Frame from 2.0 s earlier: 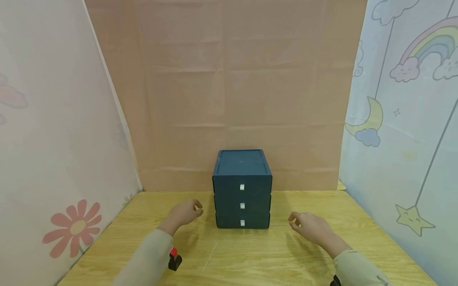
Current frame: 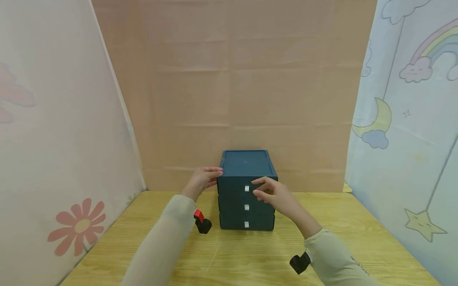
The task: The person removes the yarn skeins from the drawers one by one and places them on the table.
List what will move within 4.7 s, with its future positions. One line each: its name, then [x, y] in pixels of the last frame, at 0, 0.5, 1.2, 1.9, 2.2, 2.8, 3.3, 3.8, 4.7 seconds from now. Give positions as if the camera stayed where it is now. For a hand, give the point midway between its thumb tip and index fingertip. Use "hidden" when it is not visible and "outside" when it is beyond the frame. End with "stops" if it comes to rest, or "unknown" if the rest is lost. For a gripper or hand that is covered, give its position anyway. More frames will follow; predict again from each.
blue top drawer with white handle: [247, 187] [247, 185] [247, 187] [248, 196] [248, 199] [249, 205] stops
right hand: [256, 190] [248, 189] [248, 193] [250, 204] [249, 209] [250, 219] [249, 223] [249, 224] [258, 174]

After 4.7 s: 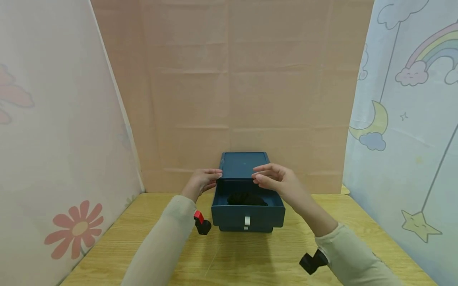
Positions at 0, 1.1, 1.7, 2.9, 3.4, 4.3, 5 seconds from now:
thick black yarn skein: [247, 199] [248, 199] [250, 196] [300, 185] [302, 215] [301, 225] [302, 225]
right hand: [259, 176] [249, 201] [250, 192] [309, 182] [311, 213] [310, 225] [310, 220]

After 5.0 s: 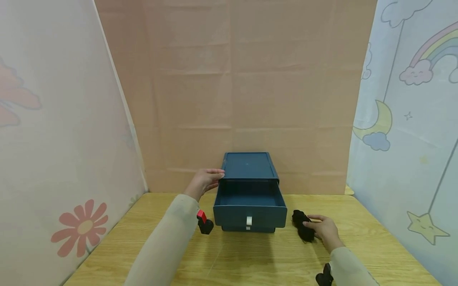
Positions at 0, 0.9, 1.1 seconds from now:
right hand: [311, 221] [319, 172] [308, 163]

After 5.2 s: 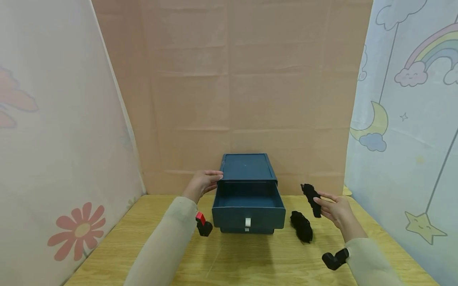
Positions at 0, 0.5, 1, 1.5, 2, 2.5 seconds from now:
thin black yarn skein: [312, 199] [320, 222] [319, 229] stops
right hand: [320, 196] [328, 219] [325, 226] stops

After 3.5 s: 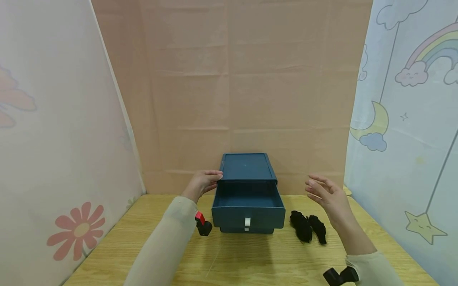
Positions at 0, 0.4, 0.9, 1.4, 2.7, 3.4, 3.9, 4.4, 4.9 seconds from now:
blue top drawer with white handle: [248, 210] [248, 210] [248, 210] [249, 211] [247, 195] [247, 190] stops
right hand: [315, 181] [287, 194] [255, 228] [249, 229] [248, 202] [248, 196] [249, 196] [253, 208] [252, 214]

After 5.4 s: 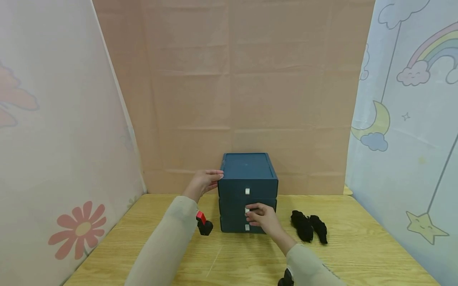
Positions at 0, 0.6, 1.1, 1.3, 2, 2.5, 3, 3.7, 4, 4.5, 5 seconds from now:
blue middle drawer with white handle: [248, 208] [248, 212] [248, 216] [248, 218] [249, 224] [249, 227] [249, 231] [250, 234] stops
right hand: [250, 212] [250, 216] [250, 223] [251, 226] [250, 238] [251, 244] [252, 249] [252, 255] [252, 256] [254, 259] [266, 234]

